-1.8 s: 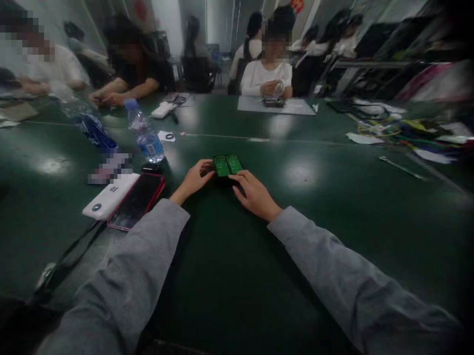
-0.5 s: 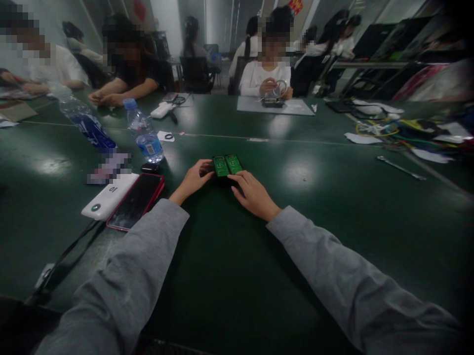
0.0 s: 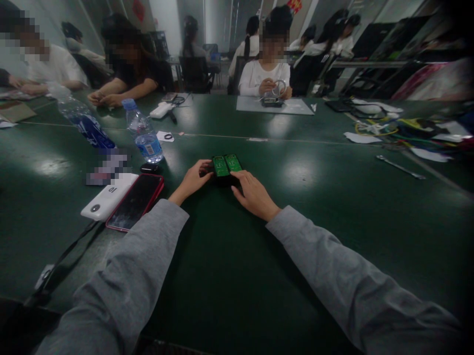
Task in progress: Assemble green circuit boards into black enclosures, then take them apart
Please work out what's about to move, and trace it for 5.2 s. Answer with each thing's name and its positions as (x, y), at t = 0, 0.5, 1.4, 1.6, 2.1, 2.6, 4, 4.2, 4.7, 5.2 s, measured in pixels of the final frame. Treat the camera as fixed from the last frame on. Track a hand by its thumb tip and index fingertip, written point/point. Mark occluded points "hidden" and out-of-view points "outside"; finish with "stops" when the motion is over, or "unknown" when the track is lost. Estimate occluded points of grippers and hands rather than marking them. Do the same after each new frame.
black plastic enclosure: (234, 167) (235, 166) (237, 168) (239, 167) (242, 167) (244, 167) (242, 168) stops
green circuit board with small display: (233, 164) (234, 164) (237, 165) (239, 164) (242, 164) (243, 164) (240, 169) stops
right hand: (234, 187)/(229, 175) (235, 183)/(236, 175) (240, 178)/(242, 178) (242, 177)/(244, 177) (246, 177)/(247, 176) (245, 176)/(255, 162) (245, 182)/(247, 165) stops

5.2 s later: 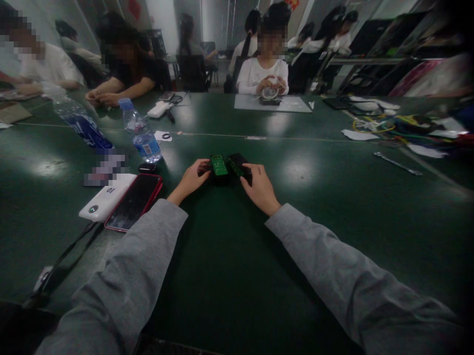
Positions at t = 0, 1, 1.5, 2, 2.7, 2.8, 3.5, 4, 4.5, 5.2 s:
right hand: (243, 178)/(243, 165) (247, 178)/(246, 166) (246, 179)/(244, 167) (247, 181)/(243, 167) (246, 182)/(239, 170) (245, 182)/(239, 170) (239, 183)/(234, 171) stops

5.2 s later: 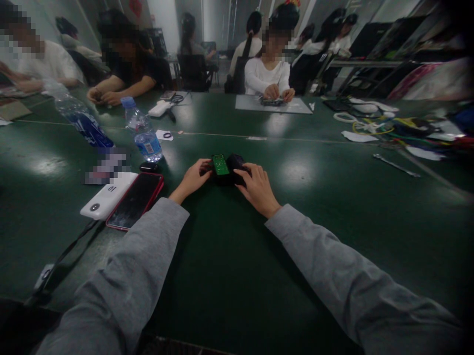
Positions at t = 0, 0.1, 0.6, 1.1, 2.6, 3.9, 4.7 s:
black plastic enclosure: (238, 166) (238, 166) (238, 166) (237, 166) (254, 158) (259, 164) (262, 165)
right hand: (241, 183)/(235, 171) (241, 183)/(235, 171) (241, 183)/(236, 171) (238, 183)/(235, 173) (258, 166)/(262, 155) (263, 168)/(268, 162) (243, 178)/(238, 166)

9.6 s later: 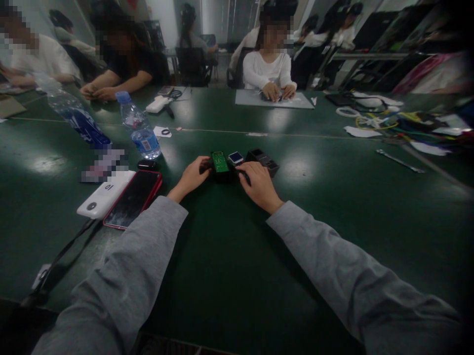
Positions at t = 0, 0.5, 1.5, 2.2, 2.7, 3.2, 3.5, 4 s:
right hand: (242, 175)/(236, 169) (238, 178)/(232, 171) (251, 169)/(250, 162) stops

